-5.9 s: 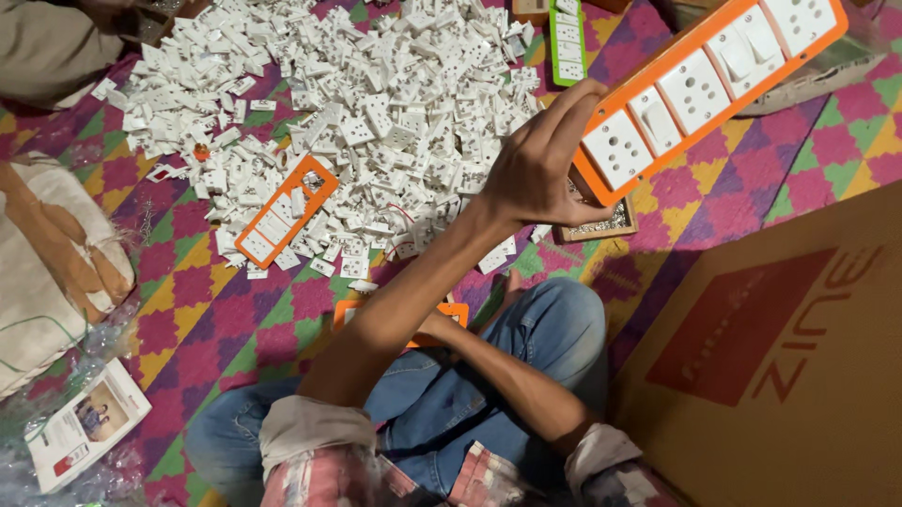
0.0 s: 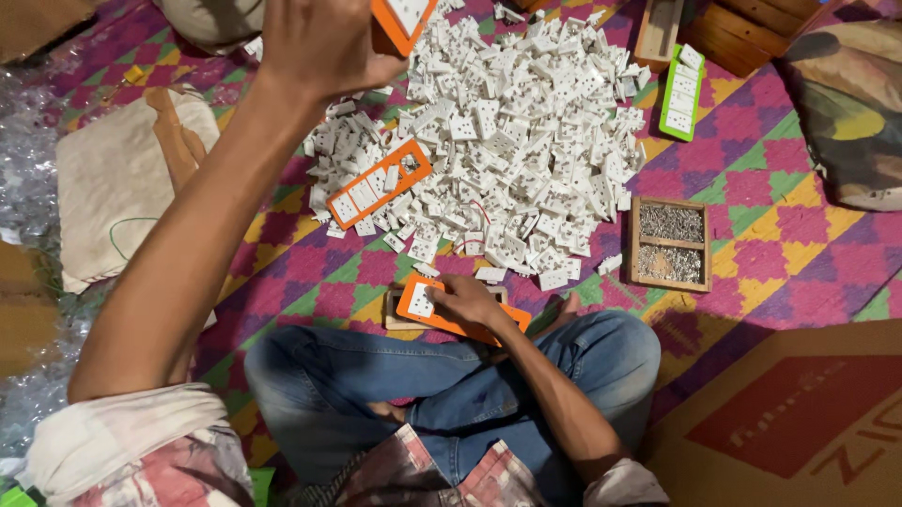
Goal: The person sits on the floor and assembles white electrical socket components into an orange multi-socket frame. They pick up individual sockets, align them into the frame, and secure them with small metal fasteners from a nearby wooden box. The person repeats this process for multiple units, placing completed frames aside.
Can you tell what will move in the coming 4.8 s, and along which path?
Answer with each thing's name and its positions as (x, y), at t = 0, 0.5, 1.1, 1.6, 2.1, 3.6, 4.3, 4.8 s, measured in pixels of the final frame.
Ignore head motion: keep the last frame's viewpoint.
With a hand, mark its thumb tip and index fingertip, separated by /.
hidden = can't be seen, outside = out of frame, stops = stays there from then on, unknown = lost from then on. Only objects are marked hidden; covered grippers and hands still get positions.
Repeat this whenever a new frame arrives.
orange faceplate filled with white sockets and switches: (404, 17) (387, 161) (440, 289) (422, 308) (390, 341) (395, 326) (385, 332) (378, 332)
wooden switchboard back box: (383, 31) (419, 178) (428, 280) (394, 319) (403, 313) (364, 328) hidden hidden
left hand: (381, 51)/(347, 21) (378, 255)/(322, 191) (421, 360)/(404, 327) (379, 304)/(424, 297) (378, 304)/(411, 303) (370, 336)/(409, 319) (370, 339)/(412, 327) (357, 348)/(407, 328)
right hand: (429, 292)/(438, 291) (422, 318)/(434, 284) (419, 289)/(437, 273) (387, 346)/(416, 288) (414, 373)/(363, 308) (442, 346)/(443, 322) (380, 442)/(396, 358) (384, 436)/(398, 366)

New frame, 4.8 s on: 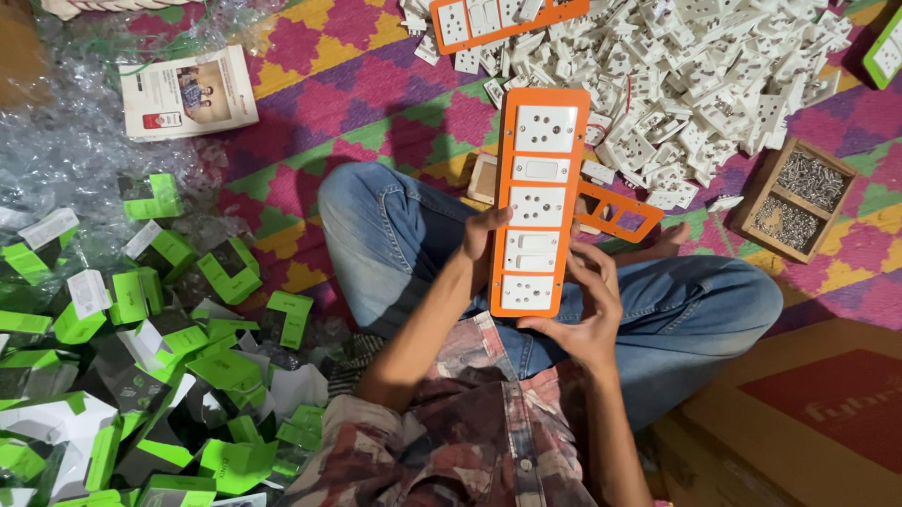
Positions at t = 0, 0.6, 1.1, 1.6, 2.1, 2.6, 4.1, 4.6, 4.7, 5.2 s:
orange faceplate filled with white sockets and switches: (537, 204) (538, 205) (539, 201) (494, 182) (343, 171) (225, 133) (292, 147) stops
orange frame with one socket and empty slots: (598, 206) (598, 206) (598, 206) (598, 206) (598, 206) (555, 200) (533, 212) (538, 219) stops
left hand: (505, 213)/(553, 207) (507, 219)/(557, 206) (499, 206)/(542, 200) (485, 192)/(481, 167) (373, 167)/(345, 130) (258, 136)/(157, 111) (492, 226)/(501, 168) (473, 217)/(480, 184) (472, 216)/(484, 178) (476, 222)/(485, 186)
right hand: (520, 322)/(563, 255) (520, 319)/(561, 260) (519, 313)/(560, 250) (486, 290)/(551, 209) (432, 272)/(413, 206) (567, 213)/(591, 177) (552, 246)/(551, 185) (577, 253)/(578, 195) stops

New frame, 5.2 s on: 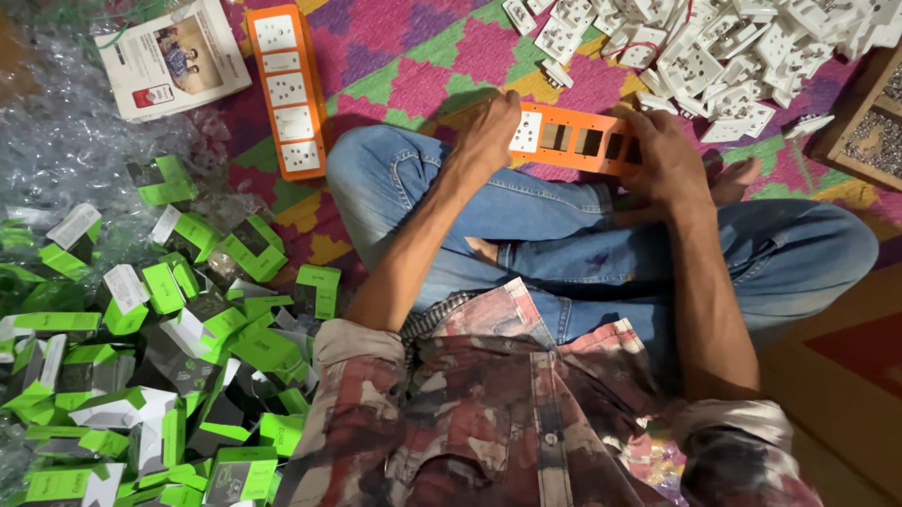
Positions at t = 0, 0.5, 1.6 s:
orange frame with one socket and empty slots: (578, 139) (578, 141) (601, 118)
left hand: (499, 150)/(507, 107) (502, 152)/(511, 104) (563, 163)/(548, 65)
right hand: (623, 177)/(619, 109) (626, 179)/(631, 116) (656, 170)/(672, 110)

